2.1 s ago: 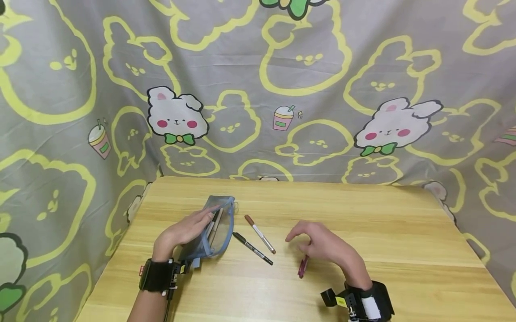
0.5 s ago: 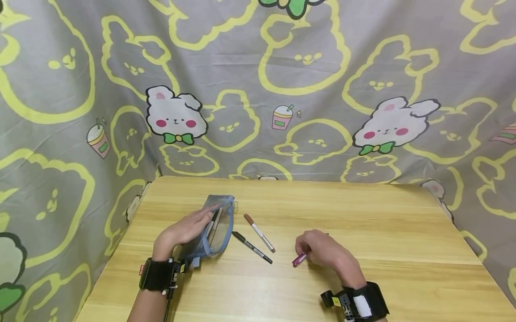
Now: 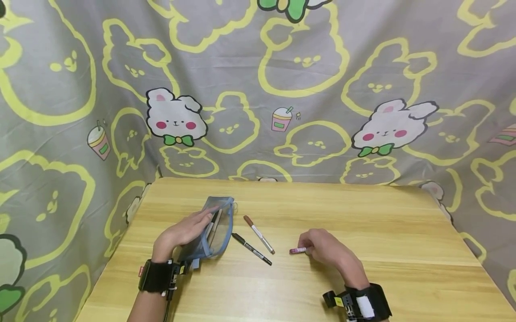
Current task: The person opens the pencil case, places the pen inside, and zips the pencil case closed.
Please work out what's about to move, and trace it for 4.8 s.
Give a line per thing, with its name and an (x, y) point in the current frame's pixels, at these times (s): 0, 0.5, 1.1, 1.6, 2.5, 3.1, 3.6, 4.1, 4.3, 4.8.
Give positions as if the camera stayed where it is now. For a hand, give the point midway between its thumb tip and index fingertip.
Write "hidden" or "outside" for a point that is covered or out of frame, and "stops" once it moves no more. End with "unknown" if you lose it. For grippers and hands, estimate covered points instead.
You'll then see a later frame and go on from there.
purple pen: (310, 250) (309, 246) (310, 239) (305, 233) (298, 231) (281, 228) (269, 229) (262, 230) (260, 232) (252, 234)
right hand: (311, 253) (307, 245) (306, 229) (307, 222) (301, 220) (285, 221) (273, 221) (264, 223) (262, 225) (254, 227)

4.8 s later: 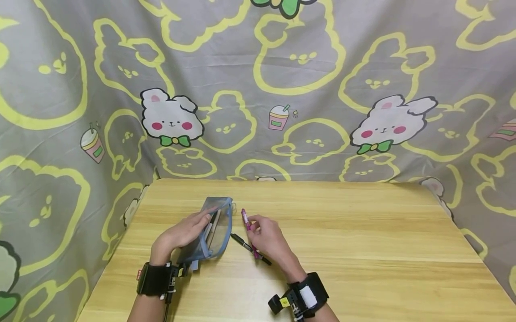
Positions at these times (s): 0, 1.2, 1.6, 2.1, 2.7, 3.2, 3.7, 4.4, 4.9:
purple pen: (250, 234) (219, 233) hidden hidden hidden hidden hidden hidden hidden
right hand: (252, 228) (222, 223) (225, 226) (250, 220) (260, 226) (263, 233) (263, 235) (262, 232) (260, 226)

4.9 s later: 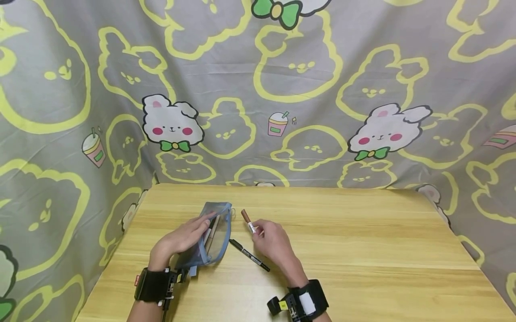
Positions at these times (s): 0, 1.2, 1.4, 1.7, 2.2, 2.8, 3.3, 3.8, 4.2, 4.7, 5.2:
white pen with brown cap: (254, 231) (238, 237) (235, 236) (226, 234) (213, 234) hidden hidden hidden hidden hidden hidden
black marker pen: (250, 255) (250, 255) (250, 255) (250, 255) (250, 255) (250, 255) (250, 255) (243, 247) (247, 248) (251, 250) (247, 248)
right hand: (259, 231) (242, 236) (238, 234) (231, 232) (217, 231) (235, 225) (244, 242) (247, 248) stops

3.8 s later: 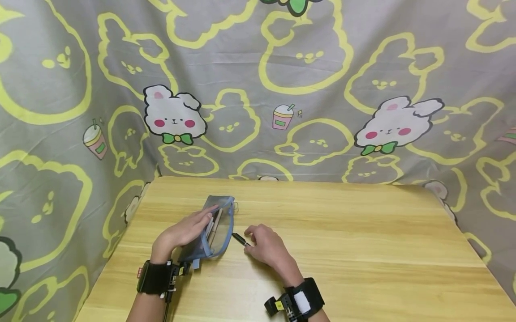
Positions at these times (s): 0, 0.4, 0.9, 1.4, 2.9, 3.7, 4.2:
black marker pen: (251, 248) (254, 249) (258, 250) (255, 248) (236, 237) (221, 230) (214, 230)
right hand: (250, 244) (252, 245) (255, 245) (254, 243) (244, 229) (231, 224) (232, 224)

